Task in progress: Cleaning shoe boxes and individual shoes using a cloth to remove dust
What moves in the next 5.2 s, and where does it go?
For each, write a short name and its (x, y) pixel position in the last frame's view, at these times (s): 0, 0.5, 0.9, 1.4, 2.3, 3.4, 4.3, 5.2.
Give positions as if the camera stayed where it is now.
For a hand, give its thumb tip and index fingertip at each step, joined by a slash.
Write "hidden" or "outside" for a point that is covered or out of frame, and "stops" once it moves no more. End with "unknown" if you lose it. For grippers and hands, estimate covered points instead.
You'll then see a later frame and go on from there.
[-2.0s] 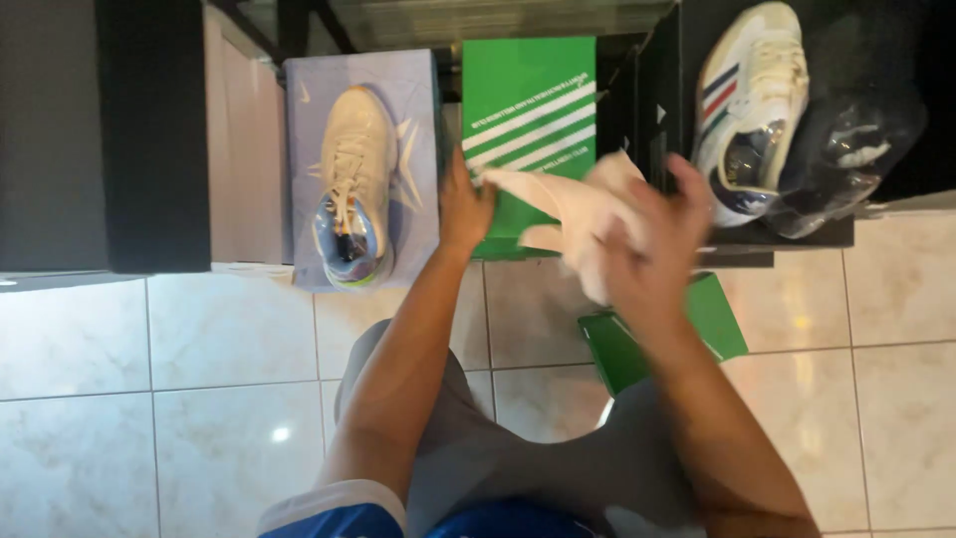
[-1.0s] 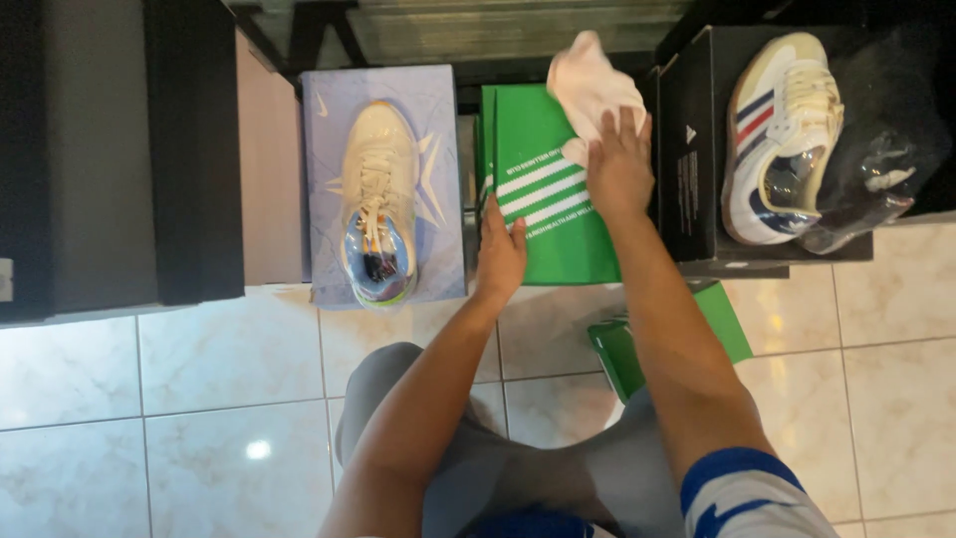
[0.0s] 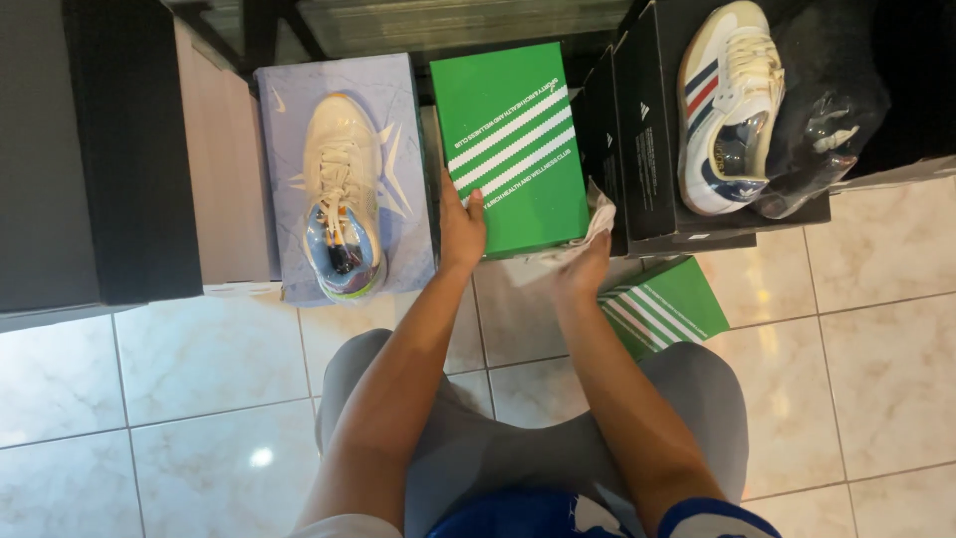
pale pink cloth: (568, 248) (525, 254) (502, 276) (456, 185) (445, 229) (493, 184) (479, 254) (559, 196)
green striped shoe box: (511, 152) (504, 135) (506, 139) (515, 162) (506, 178) (503, 167) (497, 169) (493, 156)
green striped box lid: (511, 149) (504, 132) (506, 135) (514, 160) (506, 176) (505, 164) (497, 167) (493, 154)
left hand: (477, 196)/(447, 176) (483, 190)/(445, 169) (473, 183)/(436, 155) (453, 179)/(435, 159) (436, 201)/(419, 211) (485, 265)/(501, 225) (457, 192)/(429, 158) (439, 166)/(411, 134)
right hand: (603, 223)/(597, 196) (513, 247)/(513, 243) (517, 268)/(508, 246) (522, 226)/(549, 176) (510, 243)/(530, 194) (512, 239)/(555, 178) (479, 311)/(479, 301) (568, 201)/(582, 166)

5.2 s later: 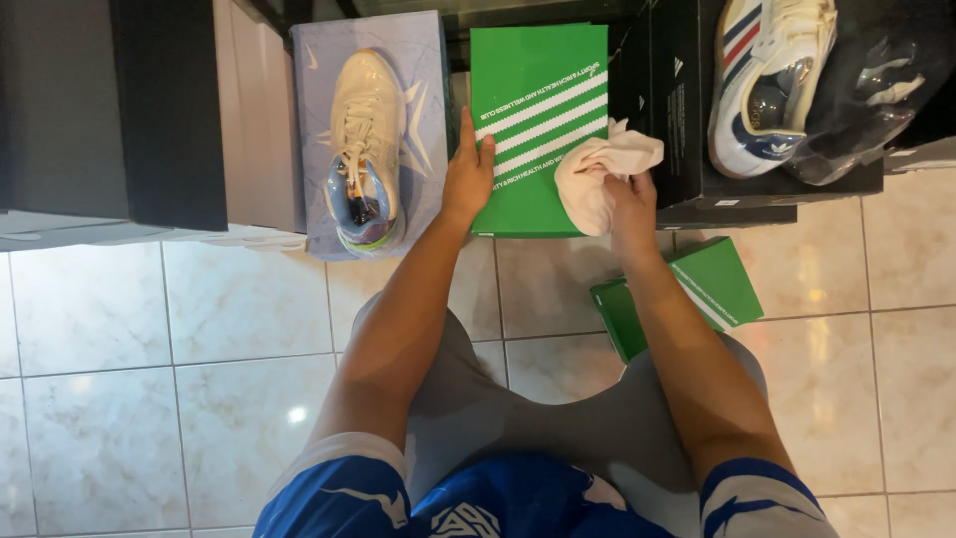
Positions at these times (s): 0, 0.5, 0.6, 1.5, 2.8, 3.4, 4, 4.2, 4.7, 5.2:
pale pink cloth: (600, 173) (597, 171) (591, 170) (475, 156) (626, 273) (578, 268) (574, 276) (571, 313) outside outside
green striped shoe box: (539, 131) (535, 132) (534, 130) hidden (547, 168) (544, 154) (539, 162) (542, 167) (610, 407) outside
green striped box lid: (539, 129) (535, 129) (534, 122) (523, 142) (534, 134) (543, 152) (536, 159) (538, 163) (591, 389) outside
left hand: (487, 136)/(464, 106) (481, 133)/(461, 103) (481, 130)/(461, 100) (454, 112)/(471, 87) (464, 125)/(461, 115) (502, 160)/(475, 143) (510, 158)/(485, 161) (488, 170)/(477, 161) (544, 439)/(551, 361) outside
right hand: (609, 179)/(625, 145) (604, 173)/(609, 138) (604, 176)/(602, 145) (476, 163)/(482, 133) (632, 254)/(640, 227) (600, 242)/(612, 223) (577, 244)/(583, 226) (575, 286)/(584, 253) outside/(678, 486) outside

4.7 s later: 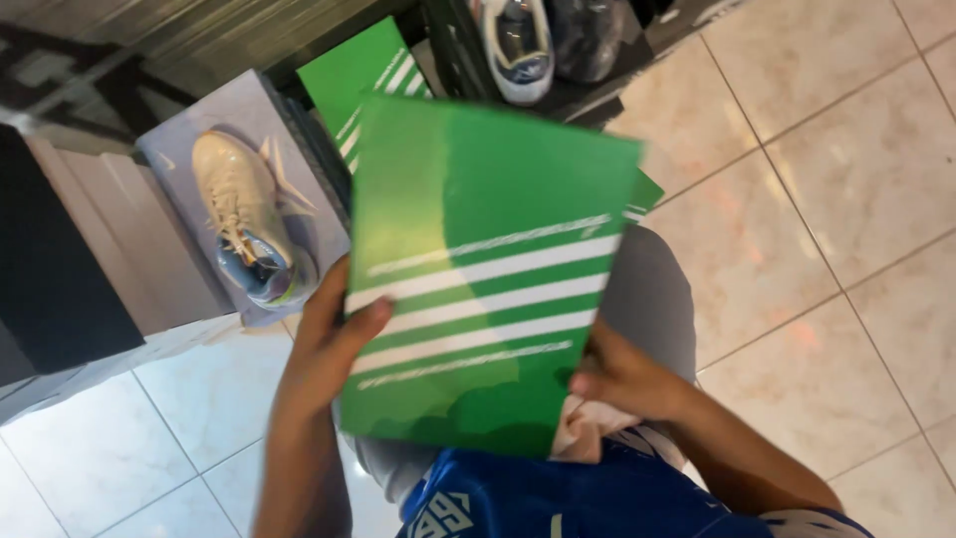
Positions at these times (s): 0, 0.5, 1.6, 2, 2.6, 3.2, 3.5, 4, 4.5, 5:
pale pink cloth: (590, 429) (826, 371) (800, 270) (451, 178) (415, 95) (353, 132) (403, 88) (426, 62) (492, 165) (460, 230)
green striped shoe box: (481, 276) (829, 233) (659, 186) stops
green striped box lid: (481, 276) (830, 228) (659, 186) stops
green striped shoe box: (358, 82) (358, 82) (358, 82) (412, 130) (376, 123) (391, 130) (391, 134) (406, 137) (418, 144) (412, 138)
green striped box lid: (358, 79) (358, 79) (358, 79) (411, 128) (375, 121) (391, 130) (391, 134) (406, 137) (418, 144) (412, 138)
left hand: (387, 314)/(376, 254) (806, 177)/(792, 149) (616, 258)/(591, 252) (419, 182)/(384, 178) (417, 192)/(394, 181) (423, 201)/(395, 190) (416, 198)/(385, 186) (413, 193)/(387, 184) stops
right hand: (573, 388)/(558, 307) (910, 296)/(861, 260) (797, 231)/(795, 239) (487, 176)/(469, 146) (408, 138)/(411, 101) (363, 122)/(372, 118) (403, 81)/(418, 80) (421, 81)/(441, 78) (491, 166)/(505, 164) (446, 245)/(443, 238)

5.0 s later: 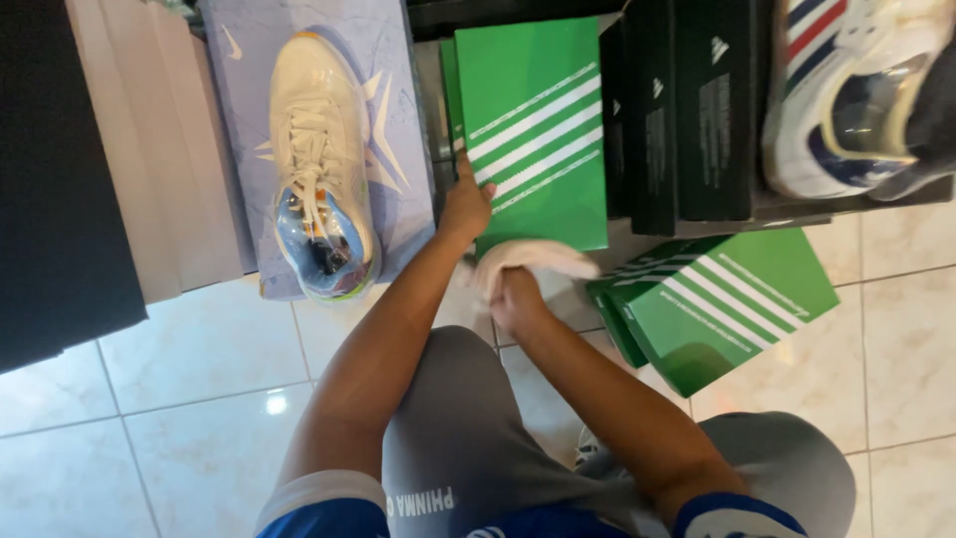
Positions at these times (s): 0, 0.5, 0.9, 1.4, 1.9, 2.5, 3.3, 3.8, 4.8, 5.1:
pale pink cloth: (526, 265) (534, 184) (473, 85) (460, 166) (508, 217) (511, 216) (499, 196) (544, 188) (526, 77) (522, 227)
green striped shoe box: (532, 138) (542, 136) (535, 144) (534, 123) (563, 128) (649, 151) stops
green striped box lid: (532, 138) (542, 136) (534, 144) (534, 123) (565, 129) (679, 72) (581, 144) (544, 167) stops
left hand: (494, 189)/(464, 158) (527, 179)/(529, 140) (460, 79)/(453, 65) (455, 177)/(451, 172) (491, 189)/(508, 192) (503, 224)/(501, 164) (504, 184)/(484, 139) (525, 220)/(482, 168) (489, 235)/(472, 171) (486, 231)/(465, 175)
right hand: (502, 273)/(503, 264) (587, 172)/(578, 149) (531, 211)/(555, 160) (521, 193)/(551, 141) (593, 171)/(604, 129) (733, 198)/(798, 106) (511, 278)/(518, 210) (566, 198)/(557, 167) (549, 107)/(543, 85) (546, 261)/(534, 249)

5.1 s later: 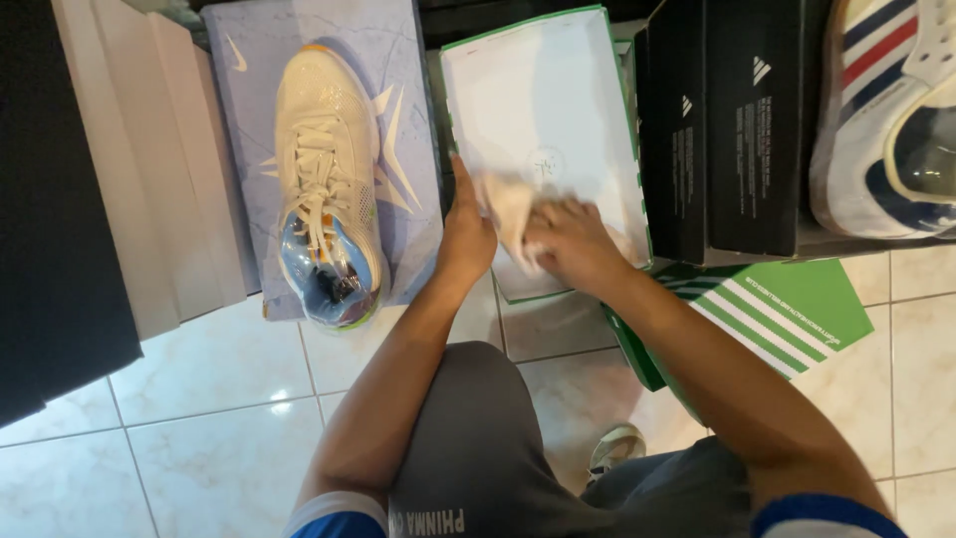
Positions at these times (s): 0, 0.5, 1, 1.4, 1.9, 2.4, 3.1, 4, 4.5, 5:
pale pink cloth: (515, 214) (609, 347) (672, 384) (670, 311) (622, 313) (618, 306) (669, 411) outside outside outside
green striped shoe box: (644, 131) (644, 131) (644, 131) (644, 131) (574, 118) (578, 113) (627, 138) outside (812, 445) (817, 447)
green striped box lid: (547, 152) (527, 105) (611, 41) (596, 50) (561, 104) (565, 99) (602, 121) outside (801, 428) (816, 438)
left hand: (478, 217)/(457, 159) (508, 184)/(405, 107) (545, 160)/(483, 81) (553, 121)/(495, 92) (528, 143)/(468, 122) (565, 156)/(495, 142) (582, 211)/(505, 181) outside (812, 502)/(771, 445) (793, 488)/(731, 416)
right hand: (539, 250)/(527, 238) (588, 382)/(618, 329) (644, 357)/(638, 315) (698, 257)/(697, 207) (657, 292)/(659, 221) (616, 255)/(666, 197) (669, 373)/(698, 290) outside outside/(779, 533) outside

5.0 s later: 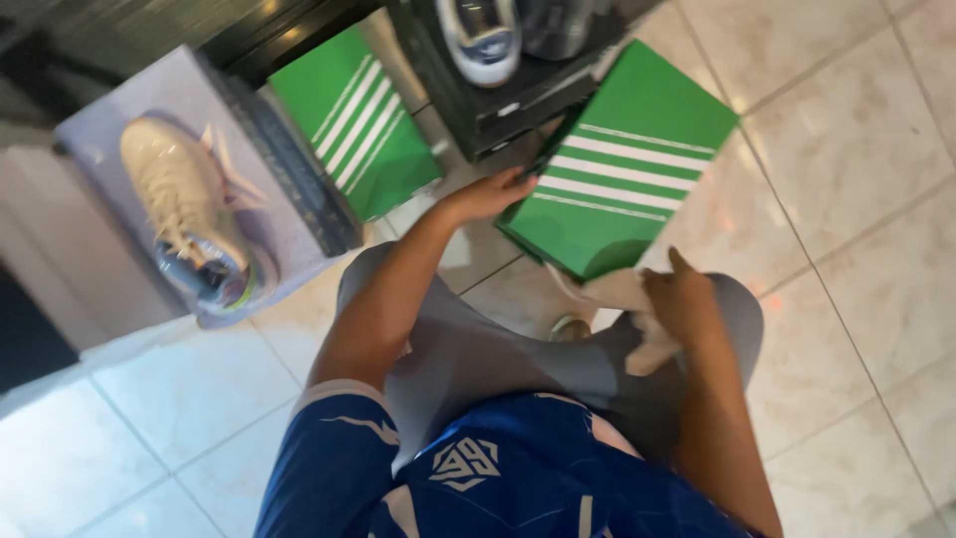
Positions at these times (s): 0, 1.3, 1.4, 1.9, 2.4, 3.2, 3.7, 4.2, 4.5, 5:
pale pink cloth: (627, 306) (385, 141) (384, 144) (407, 139) (386, 140) (398, 111) (430, 115) (518, 220) (481, 235) (425, 253)
green striped shoe box: (620, 167) (661, 158) stops
green striped box lid: (623, 164) (666, 154) stops
green striped shoe box: (356, 126) (331, 108) (334, 119) (358, 138) (369, 147) (377, 156) (390, 153) stops
left hand: (541, 180)/(520, 172) (420, 218)/(416, 197) (403, 211)/(385, 193) (407, 221)/(392, 206) (407, 230)/(387, 204) (404, 216)/(388, 209) (408, 217)/(391, 203) (401, 210)/(386, 197) (402, 208)/(389, 197) (384, 229)/(383, 204)
right hand: (646, 278)/(666, 255) (401, 153)/(395, 113) (391, 164)/(375, 131) (405, 171)/(396, 139) (390, 163)/(383, 133) (390, 102)/(394, 95) (422, 102)/(440, 95) (529, 202)/(531, 204) (493, 222)/(484, 214) (417, 247)/(425, 253)

